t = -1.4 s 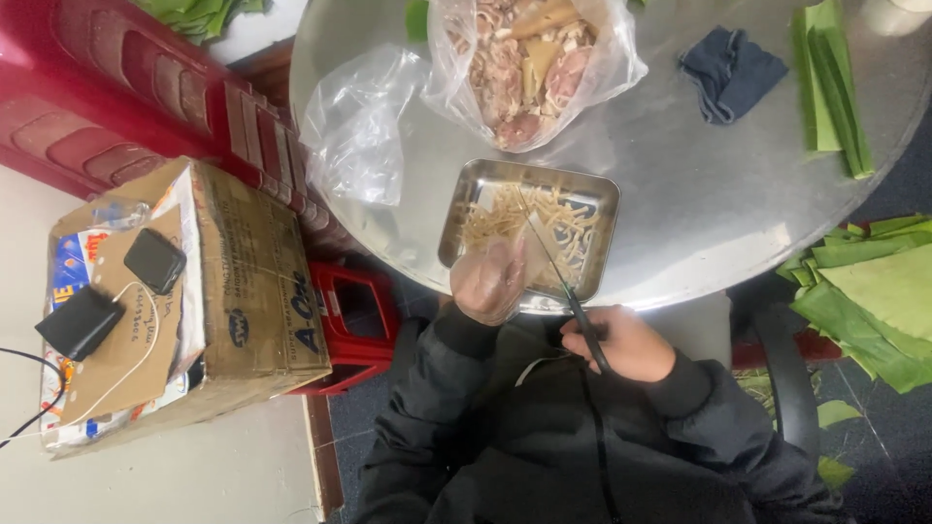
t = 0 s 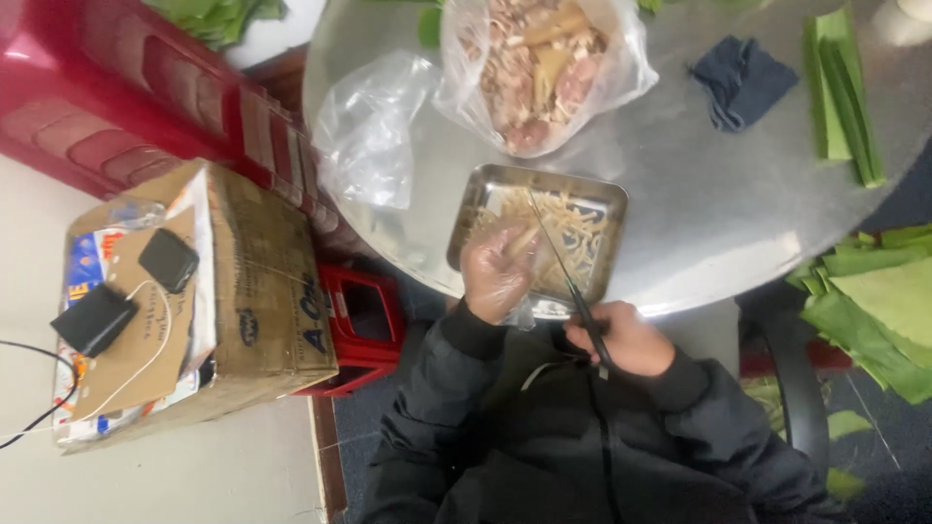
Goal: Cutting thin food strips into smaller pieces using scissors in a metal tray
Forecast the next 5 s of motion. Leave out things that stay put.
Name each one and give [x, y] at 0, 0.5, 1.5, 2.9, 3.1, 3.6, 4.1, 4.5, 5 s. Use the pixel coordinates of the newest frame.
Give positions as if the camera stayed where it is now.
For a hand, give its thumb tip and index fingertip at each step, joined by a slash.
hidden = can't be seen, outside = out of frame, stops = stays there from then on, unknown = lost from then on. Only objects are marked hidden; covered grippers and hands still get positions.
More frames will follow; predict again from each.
black-handled scissors: [572, 288] [568, 286] [566, 295] [560, 296] [559, 286] [556, 292] [553, 288] [550, 301] [552, 296]
pale tan piece of pork skin: [526, 243] [519, 248] [508, 239] [512, 243] [520, 250] [517, 254] [512, 257] [503, 253] [505, 251]
left hand: [543, 236]/[532, 233] [547, 244]/[540, 235] [528, 235]/[523, 228] [529, 238]/[527, 231] [533, 241]/[530, 235] [538, 249]/[536, 242] [530, 251]/[529, 244] stops
right hand: [557, 331]/[582, 348] [554, 326]/[567, 343] [560, 333]/[566, 355] [551, 335]/[564, 359] [549, 323]/[556, 346] [548, 333]/[557, 355] [548, 330]/[556, 352] [548, 348]/[566, 365] [549, 344]/[568, 363]

